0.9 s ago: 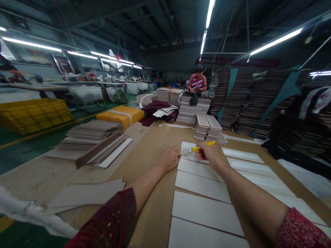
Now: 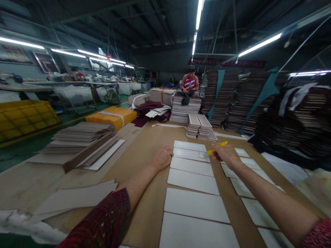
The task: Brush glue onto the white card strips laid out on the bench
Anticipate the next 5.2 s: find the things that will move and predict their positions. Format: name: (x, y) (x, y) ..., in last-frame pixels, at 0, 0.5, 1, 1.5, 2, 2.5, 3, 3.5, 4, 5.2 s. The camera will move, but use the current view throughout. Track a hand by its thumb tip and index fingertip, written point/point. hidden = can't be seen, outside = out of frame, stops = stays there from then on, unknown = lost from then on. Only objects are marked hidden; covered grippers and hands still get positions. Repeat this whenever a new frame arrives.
yellow-handled glue brush: (214, 149) (227, 147) (233, 143) (231, 142) (236, 142) (246, 143) (257, 144) (247, 150) (221, 158) (202, 157)
left hand: (169, 154)/(174, 158) (167, 152)/(173, 152) (201, 153)/(208, 153) (208, 155)/(214, 153) (208, 155)/(213, 154) (206, 154)/(213, 154) (207, 154)/(213, 154) (199, 156)/(208, 155) (158, 170)/(170, 166) (162, 171)/(172, 169)
right hand: (210, 145)/(211, 150) (226, 141)/(224, 145) (234, 137)/(233, 141) (228, 137)/(227, 141) (232, 137)/(233, 141) unknown

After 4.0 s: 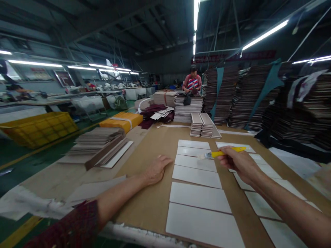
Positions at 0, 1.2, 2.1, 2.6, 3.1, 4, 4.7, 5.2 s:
yellow-handled glue brush: (221, 153) (204, 153) (229, 155) (199, 163) (196, 167) (235, 173) (211, 186) (198, 189)
left hand: (163, 166)/(174, 162) (167, 167)/(176, 165) (165, 167)/(176, 163) (163, 182)/(174, 180) (164, 182)/(175, 181) (163, 182)/(175, 181) (162, 202)/(175, 203) (164, 209)/(173, 211)
right hand: (222, 150)/(218, 150) (199, 148)/(200, 153) (227, 152)/(225, 153) (198, 160)/(196, 161) (192, 161)/(192, 167) (232, 169)/(230, 172) (211, 180)/(207, 180) (197, 183)/(195, 186)

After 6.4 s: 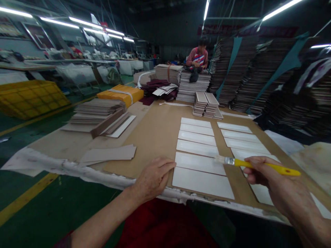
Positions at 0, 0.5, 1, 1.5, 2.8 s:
yellow-handled glue brush: (253, 166) (209, 179) (231, 185) (241, 188) (255, 196)
left hand: (168, 173)/(179, 169) (168, 185)/(176, 185) stops
right hand: (248, 159)/(245, 161) (207, 170)/(202, 175) (228, 175)/(225, 182) (237, 180)/(231, 183) (252, 185)/(248, 193)

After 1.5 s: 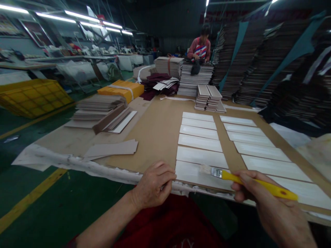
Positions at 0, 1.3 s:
yellow-handled glue brush: (243, 180) (257, 188)
right hand: (239, 172)/(232, 175) (254, 178)/(250, 186)

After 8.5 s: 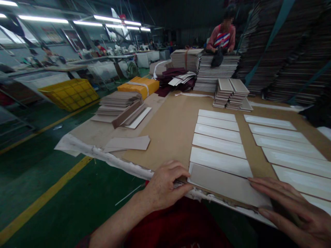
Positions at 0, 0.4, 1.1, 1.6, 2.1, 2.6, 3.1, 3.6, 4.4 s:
grey card strip: (228, 185) (225, 184) (222, 184) (222, 184) (220, 181) stops
white card strip: (225, 186) (225, 186) (225, 186) (225, 186) (225, 186) (225, 186) (223, 181) stops
left hand: (193, 186)/(192, 181) (191, 183)/(192, 178) (190, 180)/(195, 178) (190, 178)/(195, 178) stops
right hand: (263, 210)/(252, 186) (259, 208)/(250, 186) (254, 205)/(246, 184) (252, 205)/(244, 183) (252, 200)/(242, 180) (258, 197)/(248, 185) (269, 205)/(258, 199) (269, 205)/(258, 200) (265, 206)/(249, 192)

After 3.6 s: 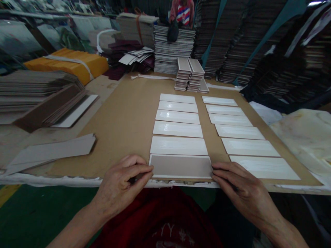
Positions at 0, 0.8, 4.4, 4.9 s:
grey card strip: (181, 166) (180, 166) (199, 90) (206, 82)
white card strip: (181, 167) (180, 167) (199, 89) hidden
right hand: (218, 176)/(211, 175) (216, 178)/(204, 169) (199, 82)/(201, 79) unknown

